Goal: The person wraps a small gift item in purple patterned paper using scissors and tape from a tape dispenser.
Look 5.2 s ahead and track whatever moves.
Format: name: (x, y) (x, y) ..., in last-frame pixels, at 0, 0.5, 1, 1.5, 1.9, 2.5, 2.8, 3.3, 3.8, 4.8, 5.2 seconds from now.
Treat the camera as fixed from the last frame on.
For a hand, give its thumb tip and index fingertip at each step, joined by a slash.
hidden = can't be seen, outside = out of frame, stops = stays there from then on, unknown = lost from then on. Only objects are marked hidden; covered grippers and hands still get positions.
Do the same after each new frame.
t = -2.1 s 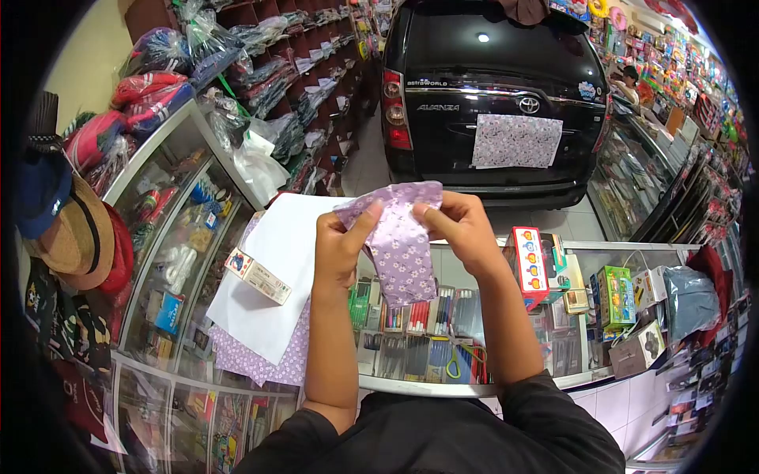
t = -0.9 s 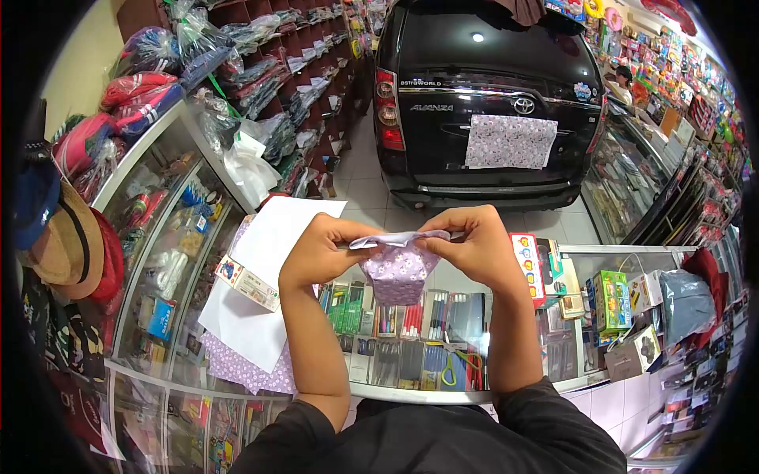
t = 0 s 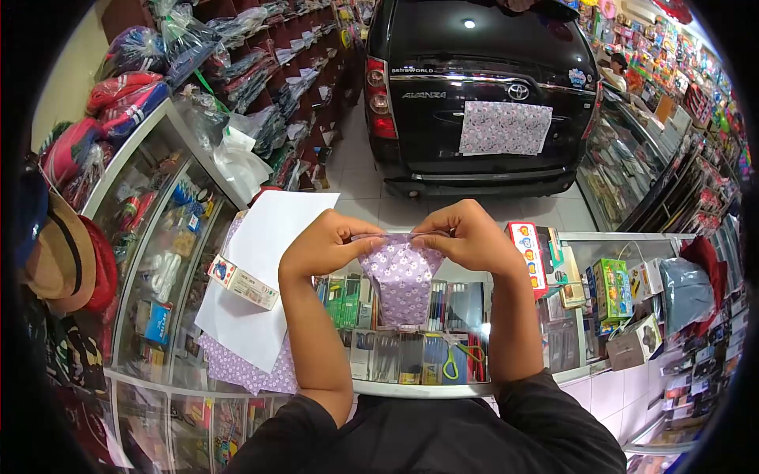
left hand: (380, 245)/(385, 239) (382, 242)/(391, 230) (379, 248)/(387, 244) (378, 249)/(387, 247) (380, 252)/(392, 248) (388, 257)/(400, 253) (384, 255)/(397, 252) (395, 253)/(398, 243) (387, 261)/(387, 255) (381, 256)/(382, 248) (378, 255)/(381, 245)
right hand: (417, 244)/(414, 238) (418, 240)/(406, 229) (411, 251)/(396, 241) (407, 252)/(402, 245) (406, 253)/(406, 245) (416, 259)/(422, 250) (416, 261)/(421, 251) (416, 261)/(418, 255) (414, 260)/(416, 252) (431, 237)/(422, 235) (438, 238)/(422, 233)

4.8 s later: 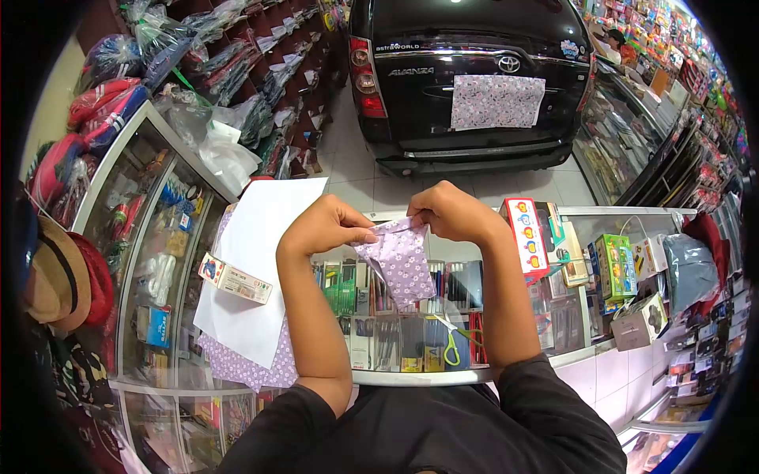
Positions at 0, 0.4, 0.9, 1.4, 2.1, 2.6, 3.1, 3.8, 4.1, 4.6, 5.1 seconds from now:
small box wrapped in purple floral paper: (401, 261) (400, 262) (394, 266) (392, 269) (400, 261) (396, 237) (398, 229) (413, 228) (412, 243) (407, 198) (407, 190)
left hand: (371, 241)/(372, 233) (367, 241)/(370, 230) (385, 239)/(382, 235) (383, 241)/(381, 238) (379, 236)/(386, 222) (374, 213)/(372, 188) (370, 208)/(382, 183) (386, 218)/(402, 185) (406, 243)/(421, 190) (417, 210)/(387, 128) (396, 191)/(397, 153)
right hand: (424, 219)/(414, 217) (431, 219)/(413, 215) (419, 234)/(406, 227) (416, 237)/(416, 228) (420, 228)/(416, 222) (423, 204)/(425, 200) (428, 191)/(431, 191) (435, 167)/(437, 168) (430, 168)/(431, 169) (403, 198)/(454, 124) (404, 187)/(455, 121)

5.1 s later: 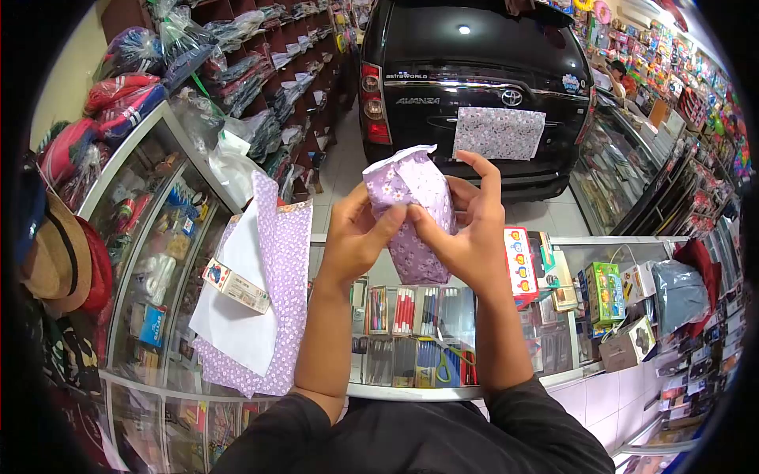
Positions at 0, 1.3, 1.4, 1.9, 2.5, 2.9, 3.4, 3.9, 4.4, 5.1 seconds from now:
small box wrapped in purple floral paper: (413, 213) (409, 226) (409, 227) (399, 218) (404, 217) (411, 238) (412, 258) (412, 280) (419, 270) (418, 283)
left hand: (404, 214)/(405, 180) (405, 213)/(413, 202) (404, 211)/(411, 195) (389, 211)/(395, 187) (389, 212)/(396, 186) (403, 233)/(410, 195) (396, 248)/(411, 217) (398, 267)/(416, 244) (413, 257)/(418, 240) (404, 282)/(427, 246)
right hand: (411, 210)/(459, 154) (428, 205)/(441, 186) (429, 207)/(440, 190) (438, 210)/(441, 202) (446, 203)/(447, 196) (427, 209)/(432, 203) (449, 218)/(439, 187) (442, 247)/(427, 242) (442, 236)/(427, 230) (427, 237)/(409, 232)

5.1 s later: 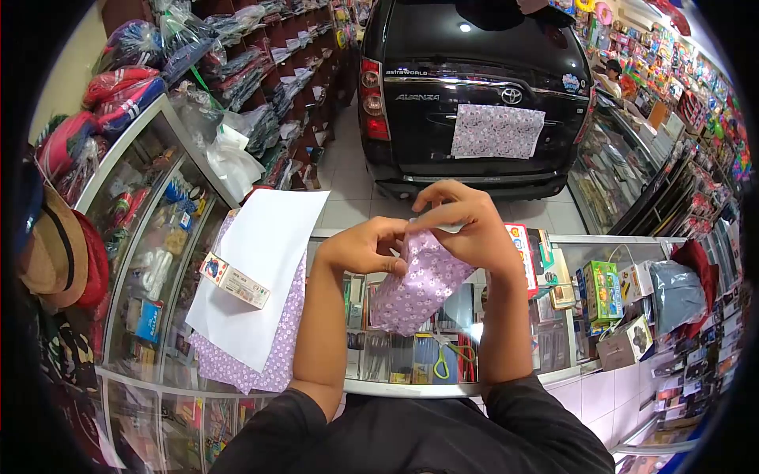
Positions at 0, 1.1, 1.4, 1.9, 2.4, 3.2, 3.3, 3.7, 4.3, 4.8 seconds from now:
small box wrapped in purple floral paper: (419, 278) (411, 262) (411, 259) (398, 261) (394, 264) (388, 251) (391, 244) (397, 195) (414, 172) (422, 162)
left hand: (404, 277)/(427, 241) (397, 265)/(402, 241) (396, 264)/(384, 252) (399, 261)/(378, 253) (394, 268)/(381, 257) (377, 265)/(348, 244) (375, 254)/(349, 239) (387, 208)/(341, 156) (375, 181)/(368, 166) (395, 203)/(370, 156)
right hand: (428, 232)/(410, 226) (413, 257)/(405, 247) (419, 253)/(410, 244) (413, 252)/(410, 242) (403, 257)/(407, 246) (399, 278)/(410, 200) (395, 272)/(404, 194) (382, 232)/(430, 146) (398, 206)/(455, 159) (403, 220)/(473, 165)

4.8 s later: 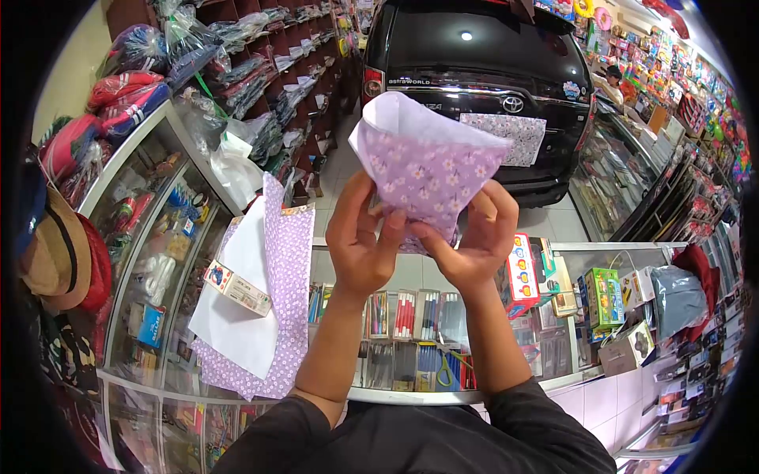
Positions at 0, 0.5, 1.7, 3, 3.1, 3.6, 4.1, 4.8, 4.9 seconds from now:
small box wrapped in purple floral paper: (427, 174) (424, 189) (427, 222) (389, 197) (387, 196) (372, 195) (374, 203) (415, 290) (416, 290)
left hand: (401, 214)/(376, 167) (399, 230)/(389, 186) (424, 251)/(419, 194) (368, 187)/(367, 170) (368, 189)/(367, 169) (382, 238)/(329, 173) (390, 258)/(339, 192) (400, 311)/(424, 264) (400, 310)/(424, 263)
right hand: (409, 231)/(477, 177) (403, 241)/(452, 194) (469, 243)/(461, 234) (413, 243)/(428, 182) (406, 241)/(422, 178) (386, 256)/(410, 193) (400, 282)/(420, 208) (460, 262)/(456, 249) (461, 261)/(458, 250)

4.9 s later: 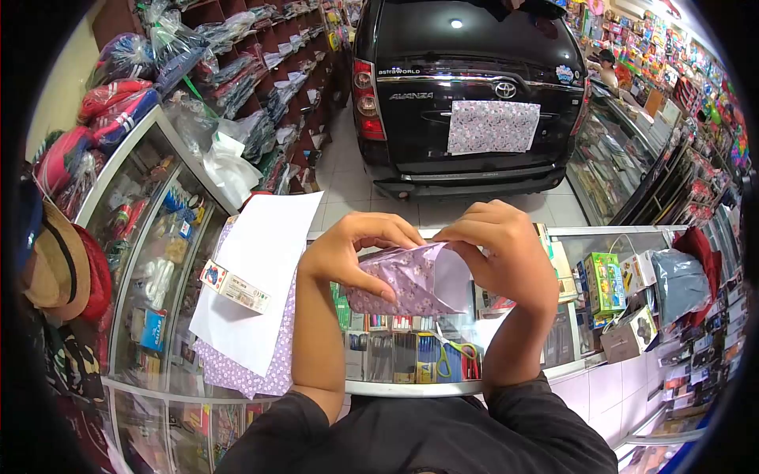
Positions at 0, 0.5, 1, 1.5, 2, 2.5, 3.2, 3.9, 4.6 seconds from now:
small box wrapped in purple floral paper: (406, 281) (420, 283) (371, 207) (377, 234) (374, 220) (383, 206) (384, 217) (398, 274) (396, 278)
left hand: (390, 301)/(413, 252) (395, 303)/(418, 258) (385, 248)/(321, 204) (347, 241)/(322, 227) (406, 250)/(333, 219) (407, 266)/(358, 212) (386, 226)/(385, 215) (368, 268)/(395, 262) (398, 293)/(402, 277)
right hand: (450, 249)/(447, 239) (449, 240)/(445, 232) (435, 279)/(458, 212) (396, 285)/(414, 226) (393, 281)/(400, 226) (399, 265)/(401, 222) (395, 235)/(401, 217) (399, 288)/(406, 270) (400, 297)/(405, 280)

